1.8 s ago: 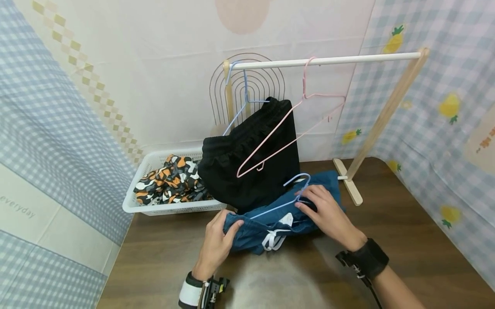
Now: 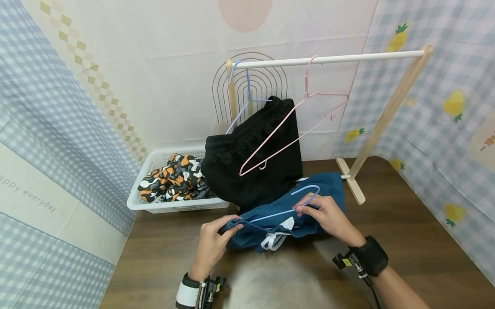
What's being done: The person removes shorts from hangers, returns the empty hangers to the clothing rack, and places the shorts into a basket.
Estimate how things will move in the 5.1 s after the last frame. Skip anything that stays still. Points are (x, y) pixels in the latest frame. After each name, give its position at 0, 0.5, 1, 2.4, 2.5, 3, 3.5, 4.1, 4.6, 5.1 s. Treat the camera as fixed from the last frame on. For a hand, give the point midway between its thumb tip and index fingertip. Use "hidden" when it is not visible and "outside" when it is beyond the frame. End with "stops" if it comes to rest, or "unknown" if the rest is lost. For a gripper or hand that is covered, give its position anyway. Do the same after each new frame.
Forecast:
teal blue shorts: (283, 217) (285, 218) (285, 219) (283, 221) (283, 221) (284, 222) (285, 224) (286, 225) stops
left hand: (244, 222) (243, 224) (241, 225) (232, 223) (231, 222) (230, 221) (236, 224) (240, 228) (244, 226) (246, 228)
right hand: (298, 209) (303, 209) (306, 209) (311, 210) (311, 210) (313, 206) (311, 205) (307, 206) (300, 207) (296, 207)

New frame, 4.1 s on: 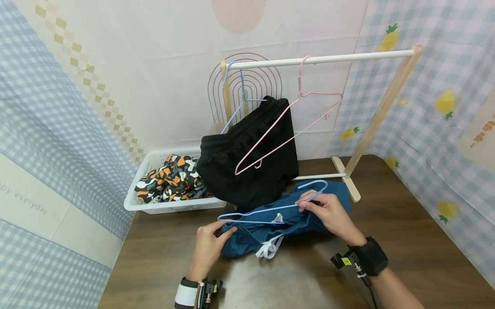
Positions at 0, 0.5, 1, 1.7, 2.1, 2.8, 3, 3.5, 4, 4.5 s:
teal blue shorts: (282, 223) (284, 222) (289, 226) (286, 228) (283, 226) (279, 223) (278, 225) (280, 226) (282, 230) (281, 236)
light blue hanger: (286, 211) (281, 211) (278, 212) (270, 212) (266, 211) (260, 208) (258, 208) (254, 207) (249, 206) (250, 208)
left hand: (237, 227) (241, 225) (242, 227) (246, 232) (243, 227) (244, 224) (245, 224) (247, 226) (248, 228) (251, 228)
right hand: (302, 204) (295, 205) (291, 205) (283, 204) (280, 202) (273, 198) (271, 198) (265, 197) stops

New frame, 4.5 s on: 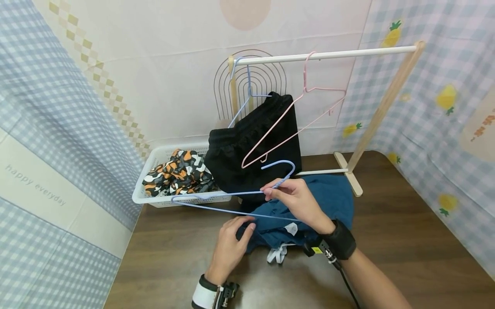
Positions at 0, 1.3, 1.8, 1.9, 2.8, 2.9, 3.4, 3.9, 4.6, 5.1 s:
teal blue shorts: (292, 221) (298, 229) (302, 243) stops
light blue hanger: (256, 201) (261, 208) (263, 211) (263, 211) (265, 212) (263, 212) (266, 211) (274, 213) (275, 211) (278, 203)
left hand: (256, 220) (253, 218) (253, 216) (253, 215) (254, 208) (254, 208) (256, 204) (264, 204) (270, 204) (269, 206)
right hand: (267, 190) (272, 202) (275, 207) (275, 207) (275, 214) (273, 217) (279, 225) (281, 224) (278, 219) (280, 206)

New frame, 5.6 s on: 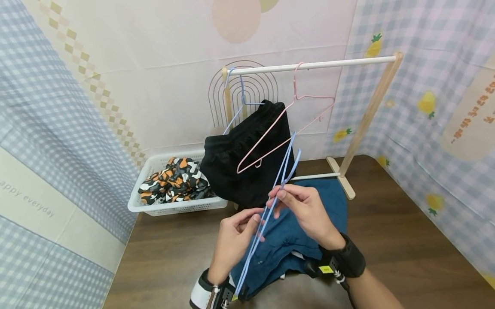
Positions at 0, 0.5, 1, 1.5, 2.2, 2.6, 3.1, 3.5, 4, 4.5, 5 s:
light blue hanger: (272, 203) (275, 194) (281, 182) (284, 172) (286, 158) (290, 151) (292, 142) (294, 137) (294, 134) (297, 128) (301, 121)
left hand: (264, 213) (263, 214) (259, 214) (256, 214) (252, 208) (251, 204) (250, 201) (251, 199) (251, 196) (253, 187) (258, 176)
right hand: (276, 195) (281, 179) (287, 168) (288, 162) (288, 147) (291, 140) (294, 133) (295, 127) (294, 123) (297, 116) (302, 107)

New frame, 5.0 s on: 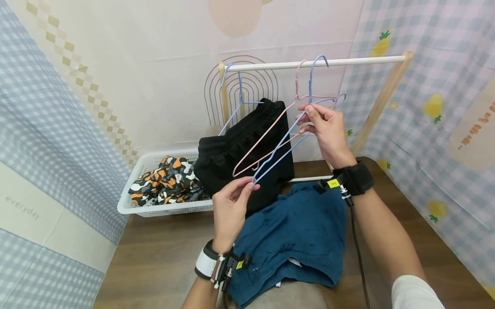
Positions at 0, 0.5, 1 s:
light blue hanger: (303, 123) (304, 114) (308, 111)
left hand: (256, 181) (258, 167) (263, 161)
right hand: (304, 108) (306, 97) (310, 95)

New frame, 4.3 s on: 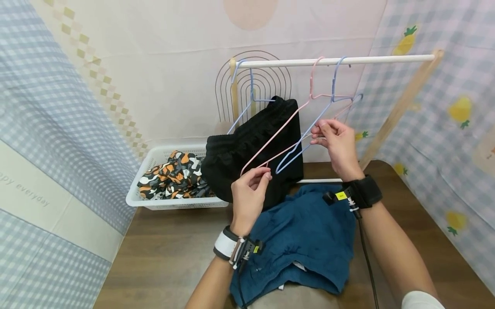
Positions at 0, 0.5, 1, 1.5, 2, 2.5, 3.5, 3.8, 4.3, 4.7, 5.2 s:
left hand: (272, 171) (272, 175) (272, 179) (274, 184) (272, 189) (272, 192) (266, 197) (266, 200) (264, 204) (262, 206) (262, 208)
right hand: (318, 123) (318, 129) (319, 137) (317, 144) (313, 154) (311, 159) (307, 170) (306, 173) (305, 177) (305, 181) (305, 183)

